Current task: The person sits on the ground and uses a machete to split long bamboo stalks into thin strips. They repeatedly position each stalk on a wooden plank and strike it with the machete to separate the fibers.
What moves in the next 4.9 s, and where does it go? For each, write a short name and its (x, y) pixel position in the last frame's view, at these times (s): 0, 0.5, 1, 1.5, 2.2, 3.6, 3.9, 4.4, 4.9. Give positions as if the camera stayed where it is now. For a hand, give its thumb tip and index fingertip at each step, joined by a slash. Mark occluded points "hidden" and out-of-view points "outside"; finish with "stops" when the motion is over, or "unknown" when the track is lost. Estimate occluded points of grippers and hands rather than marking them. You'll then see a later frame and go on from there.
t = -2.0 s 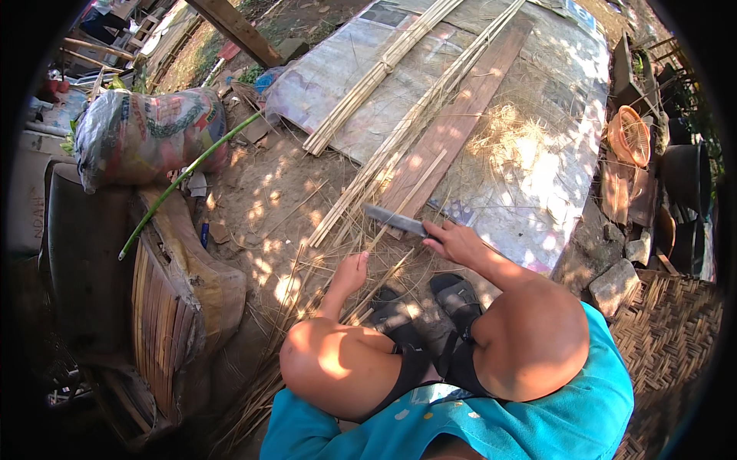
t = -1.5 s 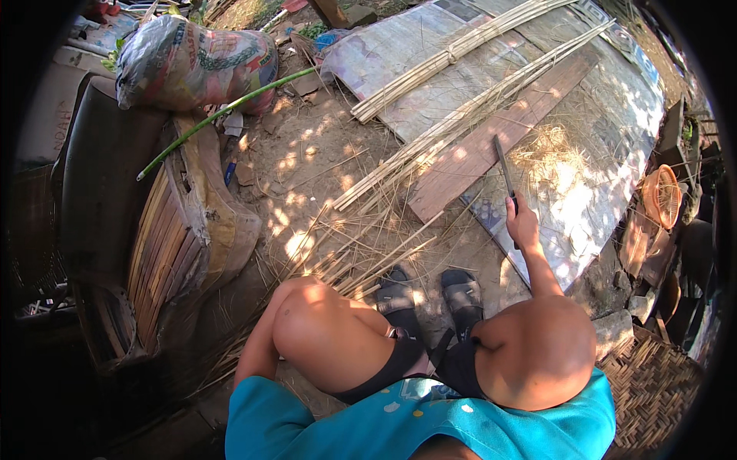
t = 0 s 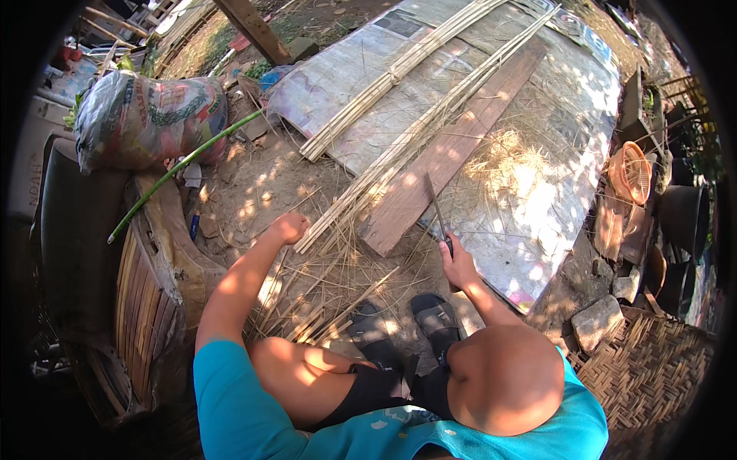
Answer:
machete with dark handle: (439, 215) (429, 223) (430, 221) (430, 211) (422, 182) (412, 179) (382, 240) (371, 253) (396, 201)
thin bamboo strip: (395, 140) (425, 99) (384, 69) (428, 130) (455, 136) (455, 138) (447, 141) stops
left hand: (304, 224)/(300, 226) (290, 215)/(278, 214) (266, 183)/(256, 185) (361, 206)/(355, 218) (451, 151)/(446, 150) (455, 151)/(447, 153) (449, 148)/(437, 145) (448, 148)/(441, 153) (447, 147)/(437, 153)
right hand: (442, 244)/(448, 231) (430, 250)/(436, 242) (427, 253)/(439, 239) (427, 251)/(424, 242) (442, 233)/(443, 234) (416, 257)/(416, 241) (406, 295)/(401, 278) (406, 285)/(404, 269) (409, 278)/(406, 264)

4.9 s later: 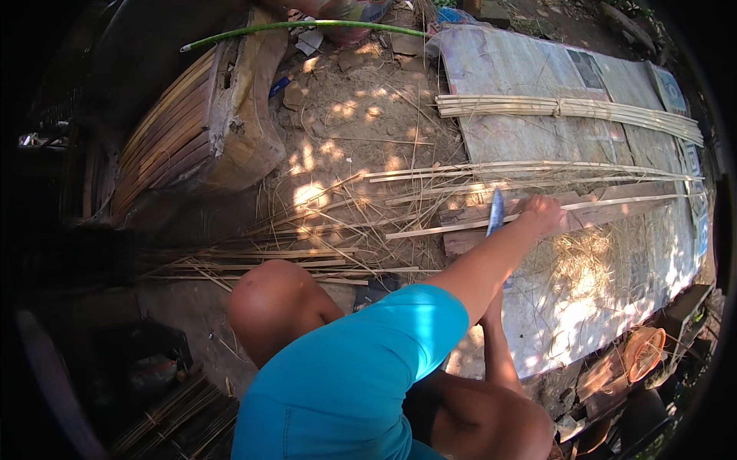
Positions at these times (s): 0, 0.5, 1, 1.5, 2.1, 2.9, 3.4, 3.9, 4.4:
machete with dark handle: (496, 216) (451, 243) (448, 240) (500, 250) (577, 238) (567, 232) (598, 255) (471, 232) (422, 259)
thin bamboo strip: (567, 207) (564, 209) (567, 209) (554, 213) (555, 224) (542, 218) (548, 233) (554, 211) (561, 224)
left hand: (563, 209)/(550, 204) (565, 215)/(551, 209) (564, 216)/(550, 208) (534, 208)/(524, 190) (394, 252)/(384, 258) (388, 243)/(373, 252) (367, 253)/(355, 257) (357, 245)/(347, 255) (394, 246)/(385, 239)
right hand: (454, 289)/(458, 274) (445, 306)/(451, 281) (455, 283)/(460, 275) (478, 276)/(481, 275) (538, 262)/(546, 263) (546, 263)/(554, 260) (584, 268)/(586, 273) (502, 257)/(512, 250) (462, 283)/(472, 271)

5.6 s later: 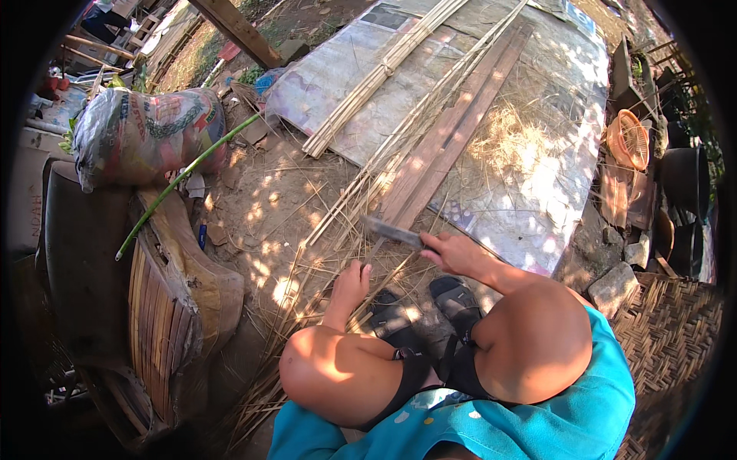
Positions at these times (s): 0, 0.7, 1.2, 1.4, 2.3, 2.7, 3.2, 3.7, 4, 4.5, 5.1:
machete with dark handle: (398, 235) (434, 183) (452, 165) (478, 155) (458, 148) (511, 123) (432, 178) (388, 249) (470, 151) (467, 145) (388, 239)
thin bamboo strip: (449, 138) (459, 140) (455, 143) (460, 147) (436, 152) (447, 162) (437, 160) (446, 156) (442, 156) (414, 176) (426, 170)
left hand: (369, 265)/(361, 269) (352, 274)/(348, 286) (355, 270)/(354, 277) (354, 274)/(350, 280) (344, 288)/(341, 294) (357, 283)/(347, 288) (356, 275)/(354, 287) (371, 263)/(365, 266) (369, 257)/(366, 268) (351, 280)/(349, 291) (355, 270)/(353, 286)
right hand: (440, 220)/(443, 208) (448, 205)/(451, 191) (471, 187)/(477, 182) (486, 180)/(489, 175) (470, 171)/(476, 161) (515, 143)/(522, 145) (451, 198)/(455, 190) (442, 221)/(446, 208) (481, 176)/(487, 172) (479, 170)/(483, 164) (429, 231)/(431, 215)

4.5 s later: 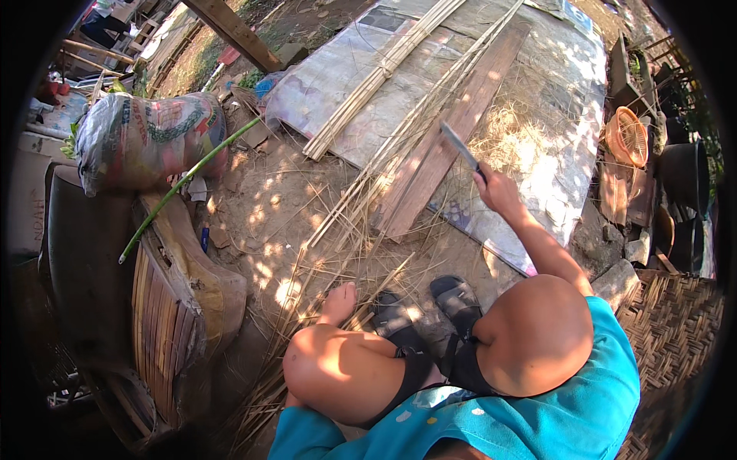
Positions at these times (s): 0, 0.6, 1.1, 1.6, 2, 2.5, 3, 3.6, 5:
machete with dark handle: (463, 149) (388, 242) (447, 170) (469, 152) (489, 141) (465, 150) (426, 183) (444, 175) (447, 173)
thin bamboo strip: (412, 181) (424, 175) (415, 205) (405, 208) (411, 199) (408, 204) (408, 199) (417, 209) (395, 266)
left hand: (353, 283)/(351, 294) (357, 273)/(355, 289) (367, 274)/(366, 287) (352, 283)/(350, 291) (365, 273)/(360, 275) (364, 276)/(360, 290) (374, 252)/(367, 258) (382, 258)/(378, 271) (353, 336)/(355, 337)
right hand: (475, 173)/(479, 168) (428, 233)/(429, 218) (466, 192)/(470, 181) (484, 176)/(487, 169) (495, 161)/(501, 161) (477, 172)/(482, 168) (440, 211)/(441, 196) (461, 200)/(465, 188) (461, 197)/(464, 186)

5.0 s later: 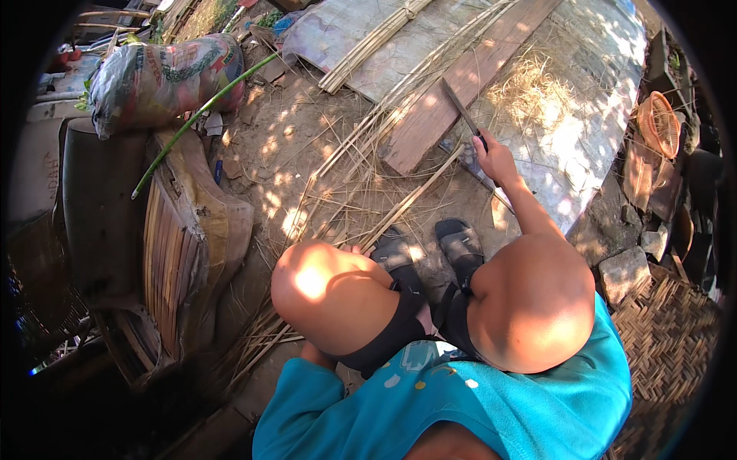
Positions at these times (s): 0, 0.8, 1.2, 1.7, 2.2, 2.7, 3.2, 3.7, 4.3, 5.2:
thin bamboo strip: (403, 204) (386, 225) (393, 218) (397, 199) hidden hidden hidden hidden hidden hidden
left hand: (353, 272)/(356, 274) (320, 290)/(321, 289) (340, 298)/(340, 295) (330, 290)/(328, 285) (255, 283)/(250, 272) outside outside (272, 458)/outside outside (383, 115)/(379, 110)
right hand: (475, 138)/(480, 129) (479, 141)/(483, 129) (478, 142)/(483, 130) (477, 140)/(482, 128) (470, 141)/(475, 129) (464, 134)/(470, 132) (472, 139)/(478, 134) (472, 139)/(478, 130) (471, 139)/(477, 130) (483, 152)/(488, 142)

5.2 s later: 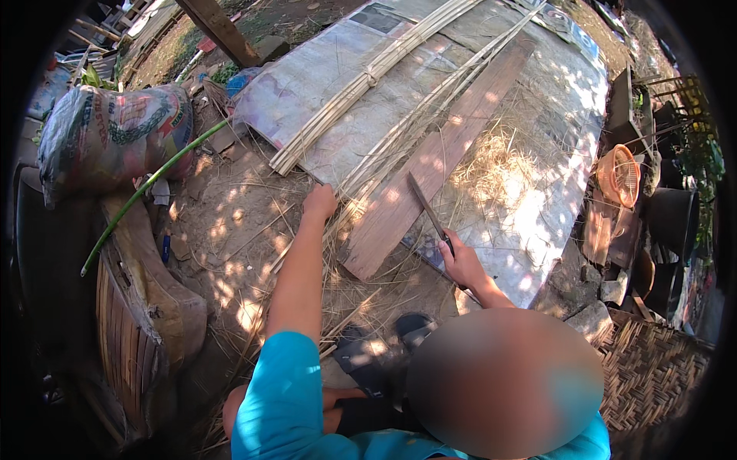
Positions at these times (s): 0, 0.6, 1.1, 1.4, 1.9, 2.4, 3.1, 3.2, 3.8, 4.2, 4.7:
machete with dark handle: (430, 212) (427, 212) (383, 303) (369, 264) (393, 222) (363, 260) (386, 226) (387, 221) (340, 315) (351, 287) (361, 258)
thin bamboo strip: (386, 140) (335, 72) (421, 162) (440, 157) (445, 156) (439, 151) (442, 154) (443, 150) (440, 154) (440, 156) (434, 163)
left hand: (333, 198)/(328, 191) (255, 131)/(242, 124) (407, 180)/(407, 189) (429, 171)/(426, 172) (435, 169)/(432, 164) (436, 161)/(426, 163) (435, 161)/(429, 163) (437, 161)/(430, 164) (439, 163)/(426, 165) (441, 166)/(426, 168) (434, 171)/(422, 175)
right hand: (441, 245)/(445, 231) (433, 245)/(441, 232) (391, 321)/(385, 316) (411, 299)/(405, 287) (403, 300)/(397, 290) (398, 300)/(396, 285) (407, 275)/(408, 265) (414, 269)/(414, 266) (384, 343)/(375, 326) (378, 316)/(380, 298) (383, 328)/(377, 318)

